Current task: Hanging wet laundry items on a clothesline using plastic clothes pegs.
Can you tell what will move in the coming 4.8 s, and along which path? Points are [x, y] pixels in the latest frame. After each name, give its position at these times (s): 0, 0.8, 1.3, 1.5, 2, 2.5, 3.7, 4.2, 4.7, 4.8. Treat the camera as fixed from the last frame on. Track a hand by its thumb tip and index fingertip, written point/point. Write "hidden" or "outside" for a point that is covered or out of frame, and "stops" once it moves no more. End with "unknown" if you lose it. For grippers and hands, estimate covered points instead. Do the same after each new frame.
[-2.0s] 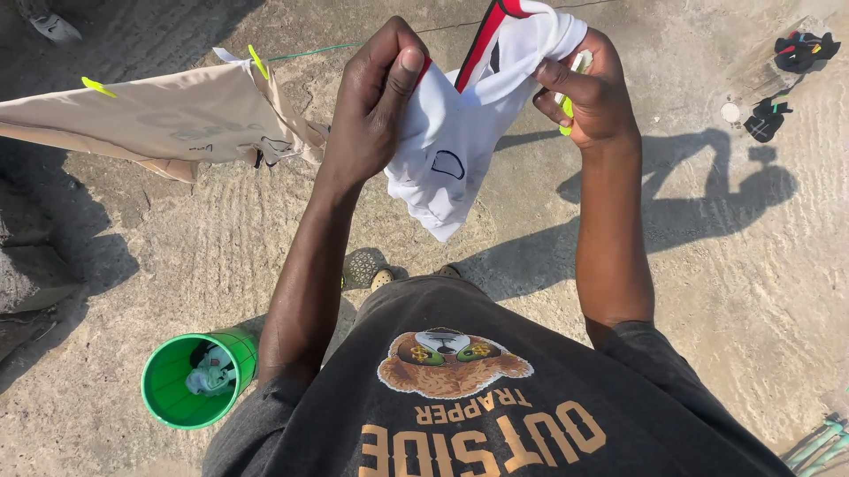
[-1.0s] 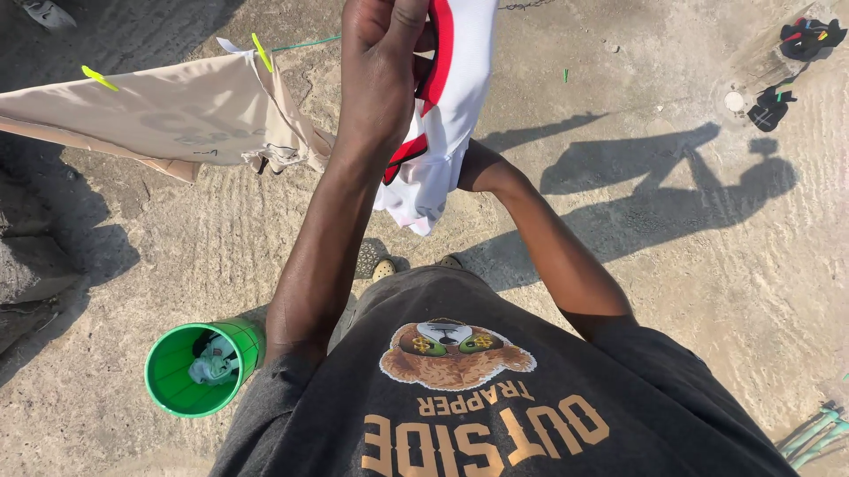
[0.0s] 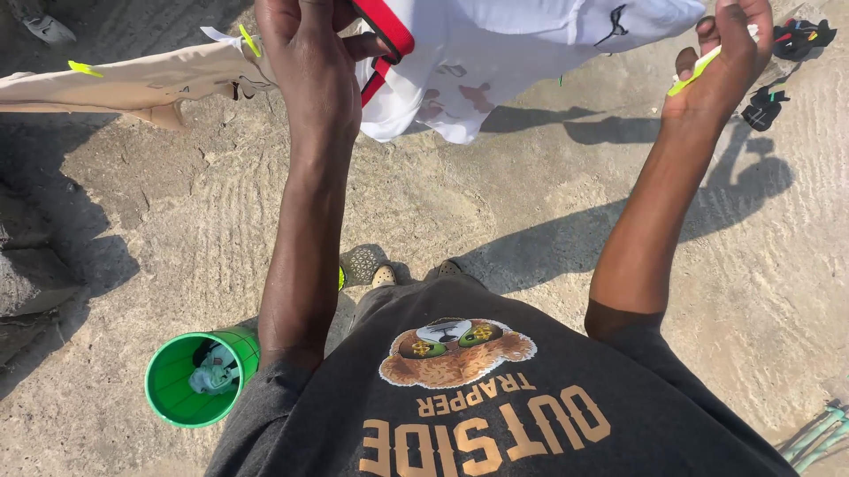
white jersey with red trim: [497, 53] [404, 108] [463, 76] [473, 90] [463, 108] [421, 138] [422, 140] [440, 135] [443, 106] [430, 84]
white clothes peg: [710, 56] [524, 77] hidden hidden hidden [499, 106] hidden [545, 30] [497, 137] [491, 150]
neon yellow clothes peg: [692, 76] [521, 81] [586, 42] [548, 25] [533, 22] [502, 110] hidden [552, 42] [490, 74] [497, 89]
right hand: [714, 8]/[723, 1] [503, 77]/[490, 60] outside/[576, 11] outside outside [460, 104]/[456, 110] [450, 143]/[441, 124] [498, 15]/[501, 28] outside outside

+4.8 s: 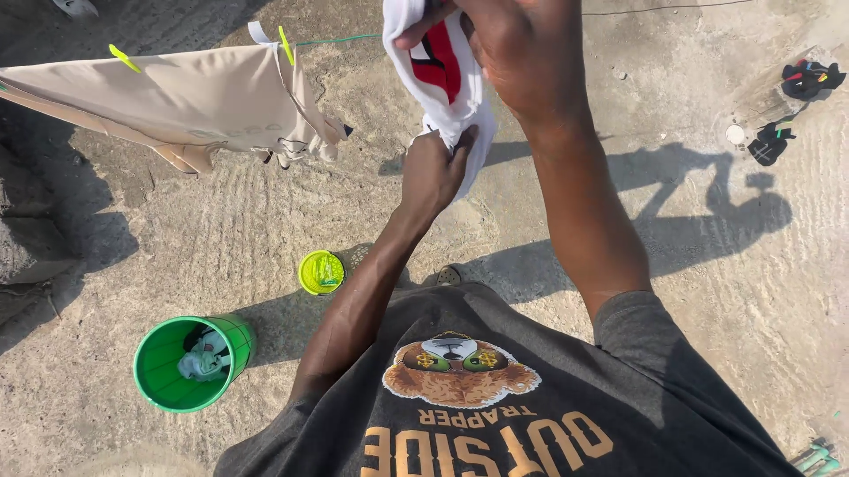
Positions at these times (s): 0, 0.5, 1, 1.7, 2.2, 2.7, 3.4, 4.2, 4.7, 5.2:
white jersey with red trim: [444, 86] [415, 147] [422, 148] [477, 114] [471, 118] [416, 147] [383, 182] [390, 177] [386, 186] [393, 156]
white clothes peg: [500, 155] [475, 200] [529, 157] [584, 30] [575, 37] [505, 149] [496, 121] hidden hidden [542, 82]
neon yellow clothes peg: [514, 93] [526, 138] [532, 160] [585, 55] [577, 65] [514, 160] [502, 127] hidden hidden [539, 115]
left hand: [477, 135]/[460, 132] [389, 83]/[411, 104] [355, 92]/[381, 102] [390, 125]/[389, 149] [414, 120]/[427, 98] [414, 68]/[424, 68] [384, 144]/[392, 128] [360, 132]/[385, 111] [378, 148]/[402, 126] [343, 161]/[366, 135]
right hand: outside [448, 205]/[451, 197] [513, 154]/[505, 150] outside/[574, 29] outside/[569, 35] [491, 132]/[482, 145] [454, 136]/[450, 126] [442, 155]/[446, 156] [441, 209]/[440, 200] [516, 82]/[518, 79]

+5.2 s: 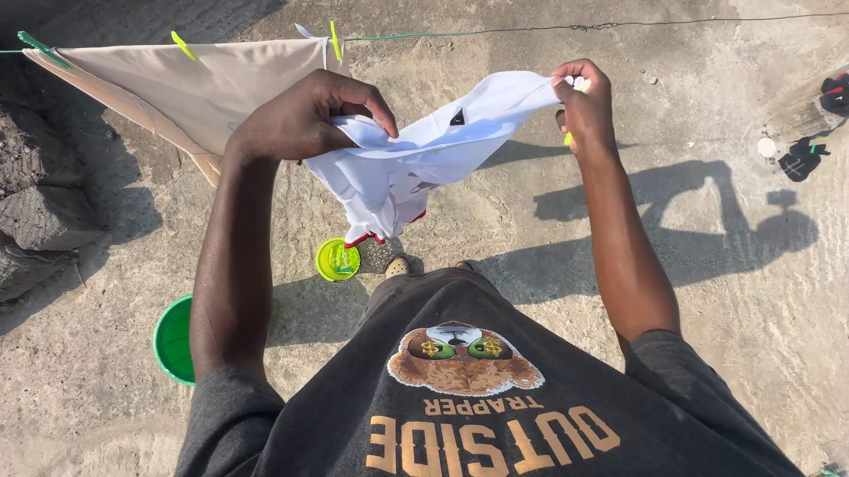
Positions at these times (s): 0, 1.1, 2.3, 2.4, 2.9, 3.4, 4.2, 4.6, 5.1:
white jersey with red trim: [418, 152] [438, 128] [454, 130] [454, 128] [456, 119] [454, 125] [474, 150] [426, 97] [394, 102]
white clothes peg: [580, 85] [652, 64] [679, 60] [681, 60] [668, 76] [637, 118] hidden hidden [575, 35]
neon yellow clothes peg: [573, 119] [643, 106] [658, 104] [664, 120] [670, 79] [637, 131] [669, 128] [616, 79] [593, 66]
left hand: [366, 156]/[392, 132] [323, 63]/[344, 77] [339, 119]/[332, 107] [337, 112]/[335, 82] [327, 65]/[312, 95] [345, 70]/[337, 105] [361, 113]/[342, 124] [272, 46]/[278, 76] [261, 68]/[254, 87]
right hand: [552, 83]/[555, 80] [632, 57]/[632, 56] [654, 53]/[647, 53] [642, 57]/[647, 57] [642, 69]/[638, 70] [641, 88]/[633, 73] [661, 74]/[648, 65] [600, 15]/[609, 16] [536, 54]/[539, 54]

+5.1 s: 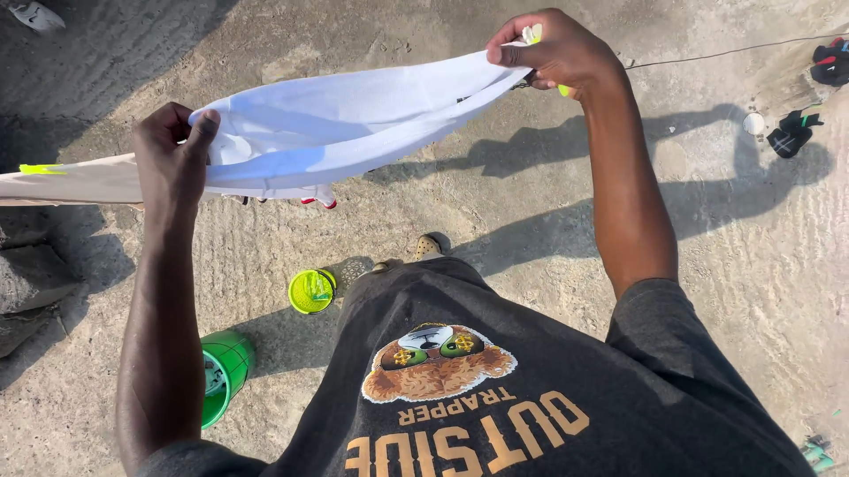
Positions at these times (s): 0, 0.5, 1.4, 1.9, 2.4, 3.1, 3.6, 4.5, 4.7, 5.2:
white jersey with red trim: [352, 126] [459, 163] [702, 10] outside [652, 18] [688, 69] [670, 74] [673, 76] [676, 82] [714, 67]
white clothes peg: [528, 34] [696, 77] hidden hidden hidden outside outside [825, 5] [831, 1] outside
neon yellow clothes peg: [550, 64] [679, 127] hidden hidden hidden outside outside [831, 4] [836, 1] outside
left hand: [213, 111]/[210, 129] [323, 135]/[307, 146] outside outside outside [586, 46]/[569, 54] [566, 50]/[552, 54] [591, 73]/[585, 71] [587, 63]/[598, 53] [699, 8]/[698, 5]
right hand: [489, 59]/[495, 57] [656, 66]/[663, 72] unknown

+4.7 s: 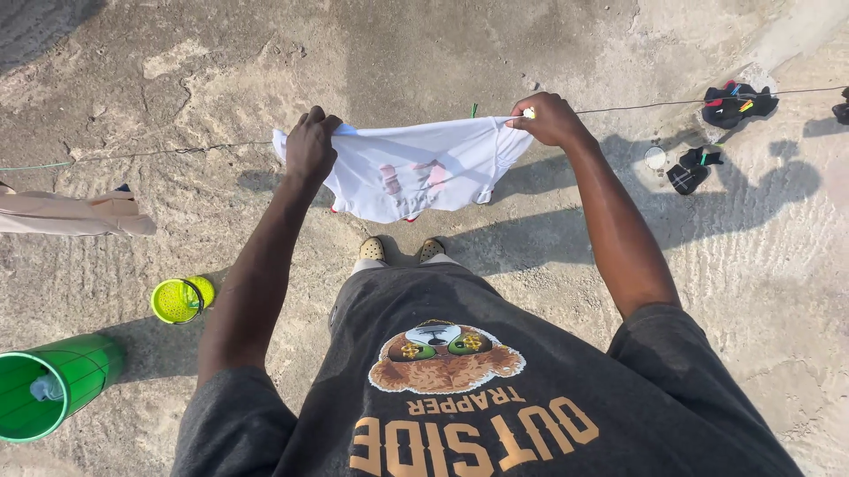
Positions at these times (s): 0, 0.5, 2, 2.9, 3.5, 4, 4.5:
white jersey with red trim: [411, 166] [422, 162] [474, 158] [477, 165] [465, 169] [468, 155] [470, 171]
white clothes peg: [529, 113] [534, 110] [575, 107] [575, 93] [551, 110] [544, 119] [539, 114]
neon yellow clothes peg: [533, 114] [538, 111] [571, 139] [571, 112] [543, 128] [540, 138] [542, 130]
left hand: [326, 138]/[337, 128] [375, 114]/[379, 109] [500, 126]/[507, 120] stops
right hand: [506, 127]/[515, 124] [510, 126]/[519, 122] [566, 86]/[558, 101] [560, 88]/[552, 101] [537, 107]/[535, 121] [530, 114]/[531, 127] [529, 116]/[533, 131]

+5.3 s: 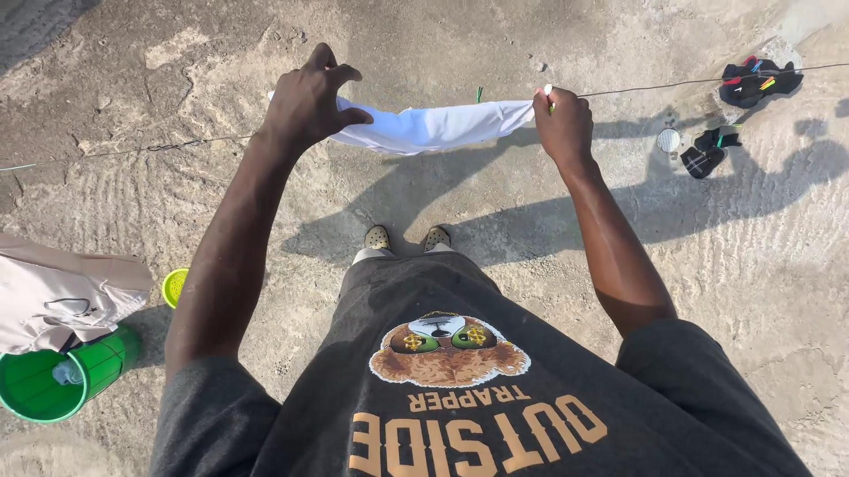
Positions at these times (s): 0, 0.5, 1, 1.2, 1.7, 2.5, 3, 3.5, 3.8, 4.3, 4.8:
white jersey with red trim: [424, 127] [388, 132] [388, 134] [386, 131] [397, 136] [407, 140] [386, 143] [390, 148] [389, 146] [377, 137] [380, 121]
white clothes peg: [548, 90] [553, 89] [562, 87] [558, 90] [557, 97] [574, 103] stops
neon yellow clothes peg: [549, 106] hidden hidden hidden [566, 107] [411, 103] [371, 95] stops
left hand: [369, 119]/[357, 71] [308, 117]/[298, 105] [291, 120]/[287, 100] [292, 112]/[291, 94] [303, 120]/[310, 102] [341, 120]/[332, 110] [262, 129]/[262, 131] [297, 140]/[297, 135] [293, 135]/[297, 136] [271, 120]/[271, 121] [277, 110]/[269, 98]
right hand: [538, 90]/[547, 110] [544, 87]/[548, 99] [553, 83]/[559, 102] [545, 87]/[556, 106] [546, 92]/[563, 109] [387, 102]/[389, 93] [344, 104]/[352, 101] stops

